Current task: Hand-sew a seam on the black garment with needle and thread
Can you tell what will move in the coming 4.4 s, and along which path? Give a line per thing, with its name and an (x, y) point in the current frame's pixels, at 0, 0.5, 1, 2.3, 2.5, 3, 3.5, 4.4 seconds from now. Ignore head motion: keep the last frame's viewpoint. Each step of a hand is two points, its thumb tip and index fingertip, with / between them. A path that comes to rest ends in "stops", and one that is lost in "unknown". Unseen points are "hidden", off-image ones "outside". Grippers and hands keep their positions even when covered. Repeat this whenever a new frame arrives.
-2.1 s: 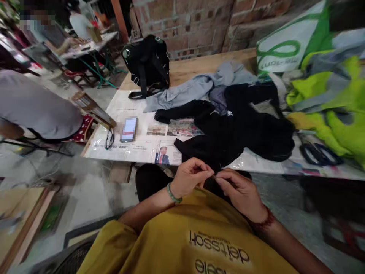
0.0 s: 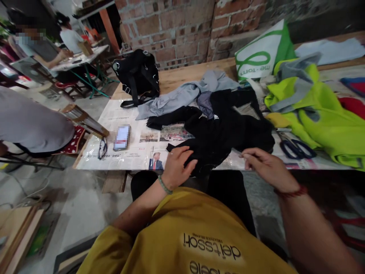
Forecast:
black garment with white stripes: (222, 140) (221, 140) (221, 147) (231, 169) (223, 168) (245, 77) (221, 147) (227, 149)
sewing needle with thread: (238, 152) (322, 144) (299, 145) hidden hidden hidden hidden (236, 145)
left hand: (195, 162)/(194, 153) (197, 172)/(200, 169) (179, 189)/(188, 188) (174, 179)/(175, 176) (163, 170)/(164, 167) (141, 77)/(144, 71) (160, 175)/(168, 164) (197, 147)/(194, 148)
right hand: (244, 155)/(242, 155) (319, 140)/(315, 136) (292, 154)/(288, 150) (239, 144)/(235, 143) (235, 143)/(234, 141) outside (264, 159)/(263, 155) (233, 152)/(228, 147)

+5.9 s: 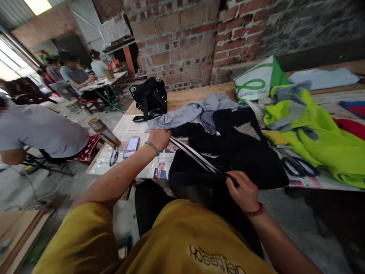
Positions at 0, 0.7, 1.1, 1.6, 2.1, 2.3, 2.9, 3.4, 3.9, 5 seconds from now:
black garment with white stripes: (231, 164) (223, 165) (225, 164) (218, 162) (216, 161) (219, 159) (213, 133) (213, 155) stops
sewing needle with thread: (232, 169) (224, 165) (226, 167) (225, 160) (222, 159) (223, 157) (224, 161) (224, 164) stops
left hand: (168, 140)/(169, 139) (164, 151)/(168, 150) (169, 156)/(171, 154) (152, 159)/(158, 157) (184, 194)/(182, 179) (183, 178)/(188, 168) (148, 109)/(157, 105) (157, 176)/(166, 172) (161, 178)/(162, 171) (159, 186)/(164, 182)
right hand: (228, 177)/(224, 173) (222, 173)/(218, 170) (224, 175)/(220, 172) (222, 166)/(220, 164) (219, 165)/(216, 164) (220, 164)/(218, 163) (240, 107)/(232, 105) (222, 171)/(219, 170) stops

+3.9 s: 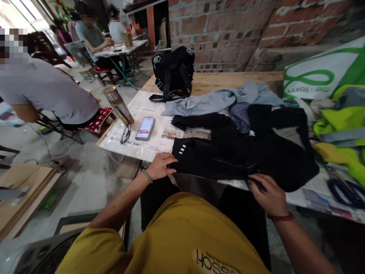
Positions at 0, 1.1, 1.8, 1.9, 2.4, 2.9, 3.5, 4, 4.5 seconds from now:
black garment with white stripes: (245, 160) (245, 159) (265, 141) (267, 146) (249, 160) (244, 165) stops
sewing needle with thread: (258, 172) (258, 172) hidden hidden hidden (268, 154) (287, 166) (289, 179) (265, 171)
left hand: (175, 169)/(177, 162) (171, 177)/(177, 174) (188, 107)/(190, 108) (191, 103)/(191, 107) (180, 131)/(179, 134) (177, 142)/(178, 140) (175, 141)/(176, 138) stops
right hand: (250, 181)/(248, 177) (251, 181)/(248, 176) outside/(359, 122) (361, 125)/(352, 122) (276, 146)/(271, 143) (255, 162)/(254, 154) (266, 172)/(269, 162) (273, 183)/(271, 179) (252, 176)/(253, 176)

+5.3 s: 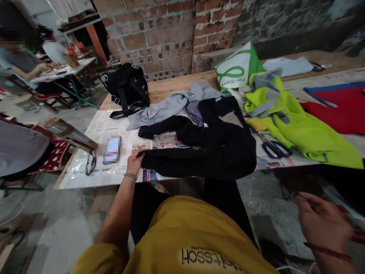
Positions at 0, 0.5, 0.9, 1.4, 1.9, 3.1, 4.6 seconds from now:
black garment with white stripes: (208, 160) (203, 159) (204, 159) (201, 162) (202, 163) (207, 156) (209, 158)
sewing needle with thread: hidden hidden hidden (213, 146) (208, 146) (221, 140) (220, 141)
left hand: (144, 154)/(145, 150) (144, 154)/(146, 150) (144, 155)/(146, 151) (144, 153)/(145, 150) (144, 154)/(145, 151) (152, 150)/(149, 143) (154, 147)/(153, 143)

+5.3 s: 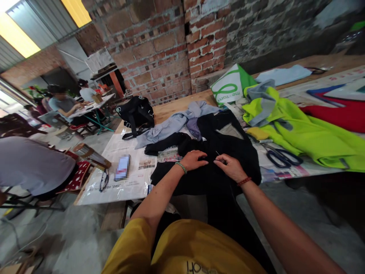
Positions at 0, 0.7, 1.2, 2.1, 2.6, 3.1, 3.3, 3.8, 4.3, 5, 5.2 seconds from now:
black garment with white stripes: (210, 172) (209, 173) (207, 170) (204, 170) (203, 169) (202, 169) (202, 169) (203, 171) stops
sewing needle with thread: (217, 153) (217, 153) (224, 152) (208, 163) (207, 160) (206, 159) (206, 159) (206, 162) (206, 163) (205, 160) (205, 160)
right hand: (215, 161)/(216, 162) (215, 162)/(213, 161) (217, 163)/(214, 157) (211, 169)/(209, 167) (211, 166)/(208, 163) (208, 164)/(206, 163) (207, 164)/(206, 164) (207, 165)/(206, 166) (208, 166)/(206, 167) stops

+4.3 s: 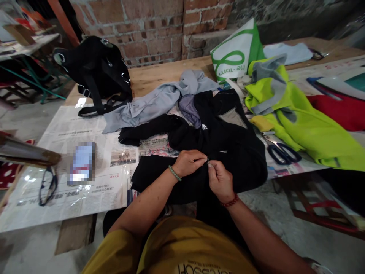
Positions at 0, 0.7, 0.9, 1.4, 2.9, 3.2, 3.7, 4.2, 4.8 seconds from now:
sewing needle with thread: (208, 161) (207, 157) (207, 157) (209, 155) (206, 153) (207, 153) (211, 152) stops
left hand: (206, 159)/(209, 161) (204, 154)/(207, 154) (204, 154)/(207, 154) (206, 159)/(210, 160) (203, 156)/(206, 156) (204, 157)/(206, 158) (203, 157)/(205, 149) (204, 156)/(205, 156) (205, 160)/(207, 158)
right hand: (210, 165)/(206, 165) (208, 164)/(206, 168) (208, 164)/(206, 169) (209, 162)/(207, 168) (208, 147)/(209, 148) (209, 147)/(210, 149) (213, 146)/(214, 148) stops

